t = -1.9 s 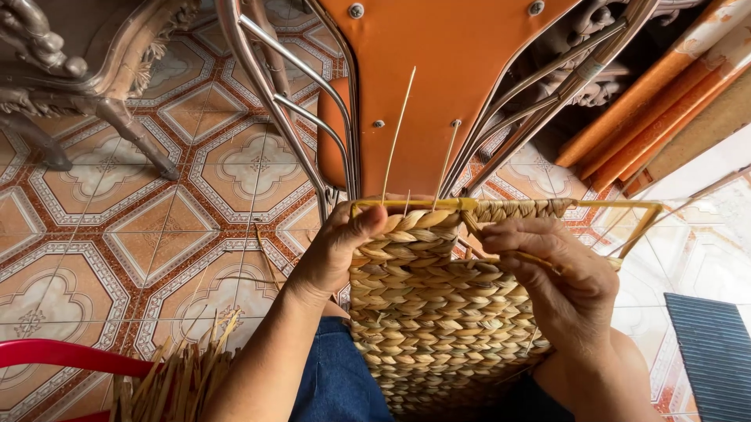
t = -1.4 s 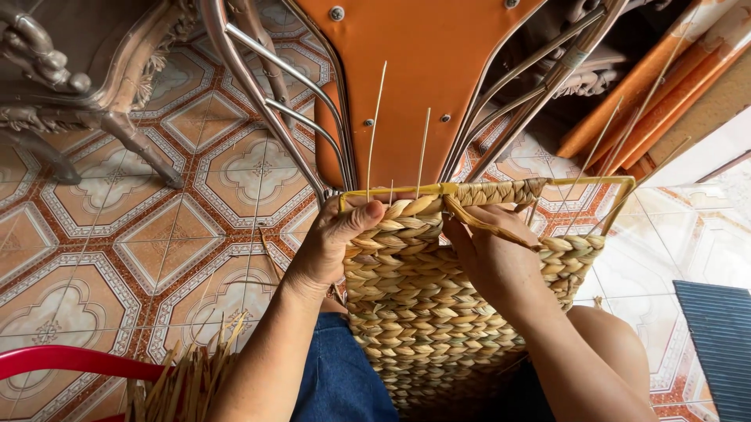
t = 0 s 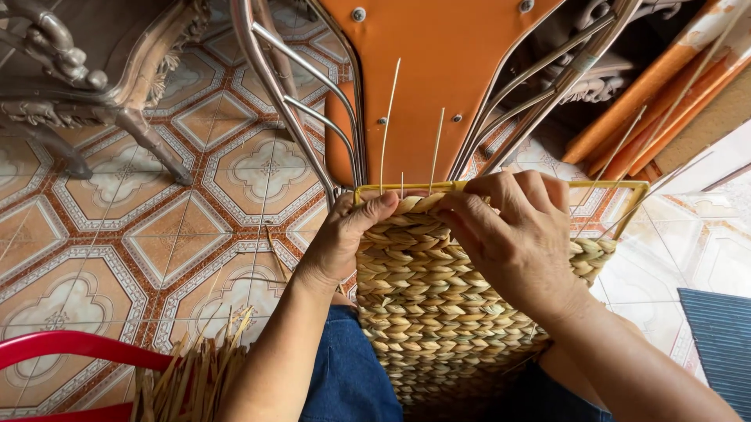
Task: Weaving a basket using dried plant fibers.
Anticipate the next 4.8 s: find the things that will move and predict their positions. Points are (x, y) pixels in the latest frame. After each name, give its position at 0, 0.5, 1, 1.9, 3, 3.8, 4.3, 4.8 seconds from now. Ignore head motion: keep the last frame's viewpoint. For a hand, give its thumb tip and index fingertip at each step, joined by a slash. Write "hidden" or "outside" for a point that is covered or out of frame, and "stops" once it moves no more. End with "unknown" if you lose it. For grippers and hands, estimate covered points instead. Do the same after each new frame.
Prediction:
woven basket on wire frame: (458, 301) (466, 301) (466, 293) (466, 291) (462, 291) (471, 292) (465, 290) (462, 288)
short dried fiber strand: (486, 214) (484, 209) (482, 204) (484, 194) (496, 197) (444, 187) (437, 210) (433, 209)
left hand: (388, 197)/(408, 200) (398, 200)/(426, 196) (417, 179)/(445, 166) (403, 221)/(417, 193) (379, 182)/(417, 185) (431, 186)/(427, 176) (404, 219)/(401, 206) (352, 199)/(347, 166)
right hand: (442, 217)/(448, 200) (468, 225)/(466, 203) (461, 229)/(464, 165) (476, 205)/(484, 187) (491, 206)/(516, 186) (465, 192)/(459, 178) (440, 217)/(442, 219) (472, 211)/(465, 202)

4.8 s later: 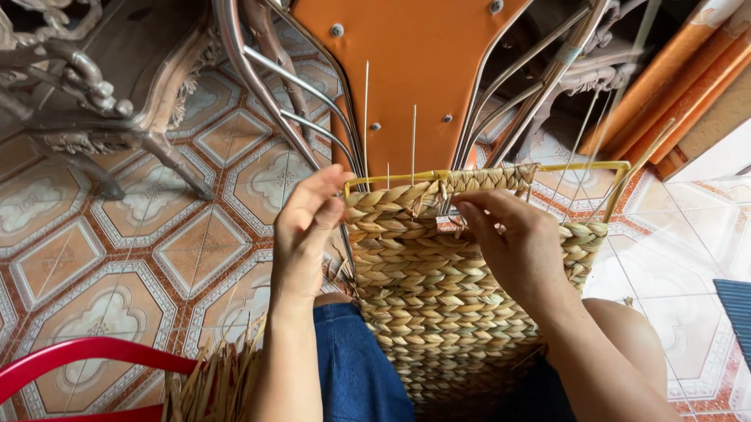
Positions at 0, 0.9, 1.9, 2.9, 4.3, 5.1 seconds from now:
woven basket on wire frame: (455, 287) (472, 290) (479, 284) (479, 283) (473, 301) (464, 295)
short dried fiber strand: (419, 209) (404, 207) (480, 138) (435, 218) (424, 270) (423, 268)
left hand: (340, 201)/(339, 169) (418, 211)/(413, 197) (429, 203)/(420, 180) (411, 177)/(404, 177) (419, 192)/(414, 175) (337, 203)/(334, 201)
right hand: (463, 209)/(457, 201) (454, 170)/(429, 168) (466, 67)/(455, 79) (430, 167)/(420, 165) (440, 175)/(437, 161) (432, 179)/(438, 166)

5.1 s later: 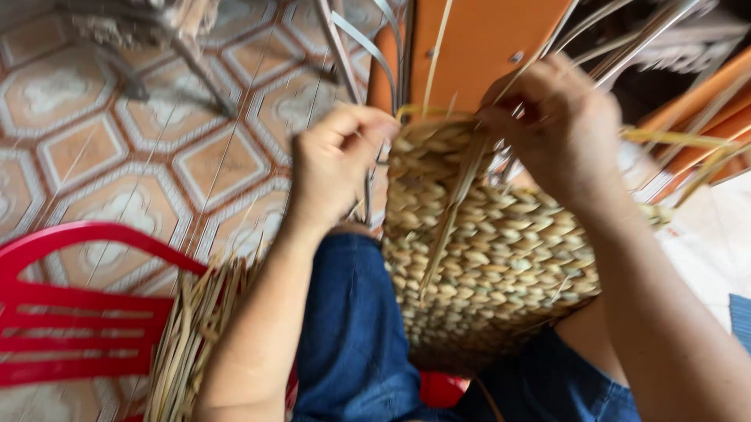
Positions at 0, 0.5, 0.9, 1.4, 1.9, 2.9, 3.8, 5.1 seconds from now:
woven basket on wire frame: (493, 240) (490, 236) (488, 232) (486, 228) (499, 232) (482, 225) (478, 232) (476, 224)
short dried fiber strand: (455, 205) (457, 201) (458, 197) (459, 192) (472, 196) hidden hidden hidden
long dried fiber strand: hidden hidden hidden (189, 202) (315, 163) (457, 100) (465, 28) (304, 91)
left hand: (377, 123)/(374, 122) (228, 262)/(228, 260) (273, 266)/(261, 266) (147, 135)/(158, 133) (465, 105)/(471, 89) (424, 124)/(428, 102) (440, 94)/(439, 80) (395, 114)/(373, 106)

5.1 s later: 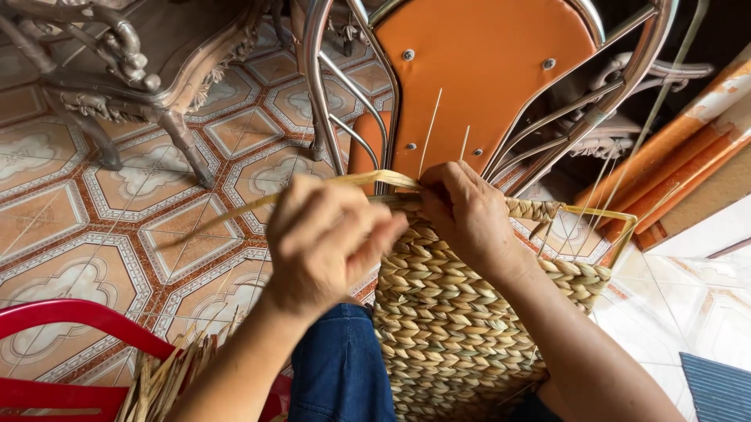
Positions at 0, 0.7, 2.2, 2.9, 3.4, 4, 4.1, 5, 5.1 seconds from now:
long dried fiber strand: (317, 185) (428, 291) (388, 148) (398, 216) (380, 244) (369, 180) (378, 190) (353, 183) (353, 181)
left hand: (406, 216)/(388, 209) (404, 180)/(408, 191) (394, 210)/(373, 196) (387, 199)/(403, 193) (400, 191)/(415, 183) (334, 164)/(338, 161) (343, 185)/(340, 178) (386, 188)/(394, 180) (382, 182)/(391, 177)
right hand: (424, 196)/(427, 183) (442, 186)/(438, 177) (412, 192)/(411, 178) (433, 216)/(452, 214) (405, 198)/(443, 203) (431, 184)/(425, 167) (408, 195)/(395, 170) (406, 206)/(401, 196) (402, 191)/(399, 180)

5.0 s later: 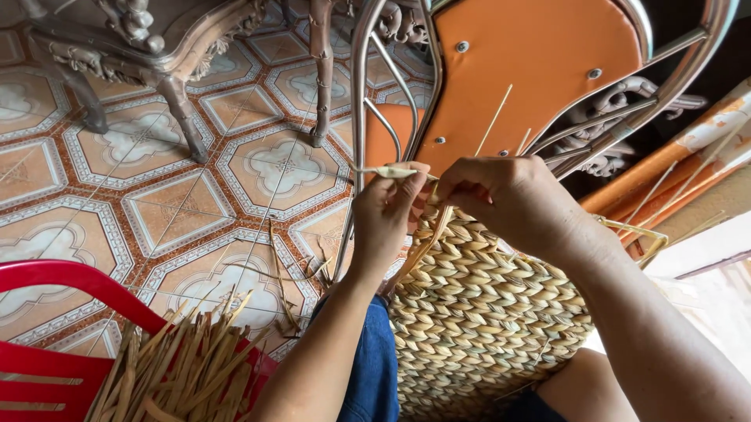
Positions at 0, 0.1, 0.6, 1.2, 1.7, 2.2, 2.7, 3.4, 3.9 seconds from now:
woven basket on wire frame: (483, 305) (484, 302) (482, 300) (490, 306) (483, 307) (482, 307) (489, 316) (506, 307) (507, 299)
long dried fiber strand: (393, 172) (393, 170) (430, 191) (429, 189) (427, 183) (426, 188) (423, 187) (438, 199) (434, 196)
left hand: (425, 182)/(431, 175) (419, 175)/(427, 172) (435, 189)/(433, 172) (429, 183)/(434, 177) (428, 180)/(433, 168) (433, 195)/(428, 174) (432, 193)/(434, 179) (448, 203)/(443, 183) (442, 194)/(433, 182)
right hand: (449, 202)/(443, 192) (448, 187)/(443, 176) (439, 216)/(442, 200) (441, 188)/(442, 181) (433, 196)/(453, 185) (434, 198)/(454, 188) (437, 202)/(456, 196) (525, 112)/(517, 112) (456, 202)/(435, 195)

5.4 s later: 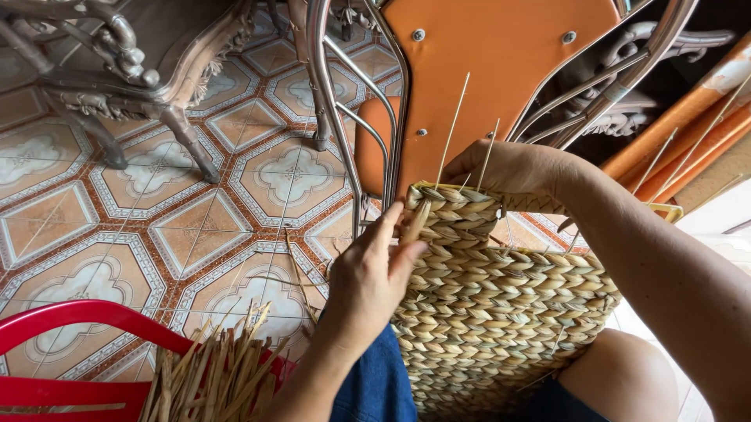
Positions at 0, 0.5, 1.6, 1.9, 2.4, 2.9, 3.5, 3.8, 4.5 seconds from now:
woven basket on wire frame: (499, 295) (494, 299) (497, 298) (500, 300) (492, 296) (489, 294) (493, 293) (494, 298) (479, 327)
long dried fiber strand: (414, 223) hidden (466, 127) (470, 105) (442, 128) (430, 125) (427, 120) (440, 124) hidden
left hand: (419, 243)/(398, 210) (388, 192)/(389, 188) (417, 190)/(430, 190) (417, 198)/(422, 190) (418, 204)/(417, 197) (420, 205)/(408, 188) (394, 189)/(409, 189) stops
right hand: (446, 207)/(431, 197) (436, 209)/(429, 207) (508, 80)/(514, 76) (520, 30)/(520, 33) (436, 149)/(424, 154) (422, 180)/(415, 177) (420, 171)/(412, 177) (467, 149)/(457, 150) (255, 185)/(253, 164)

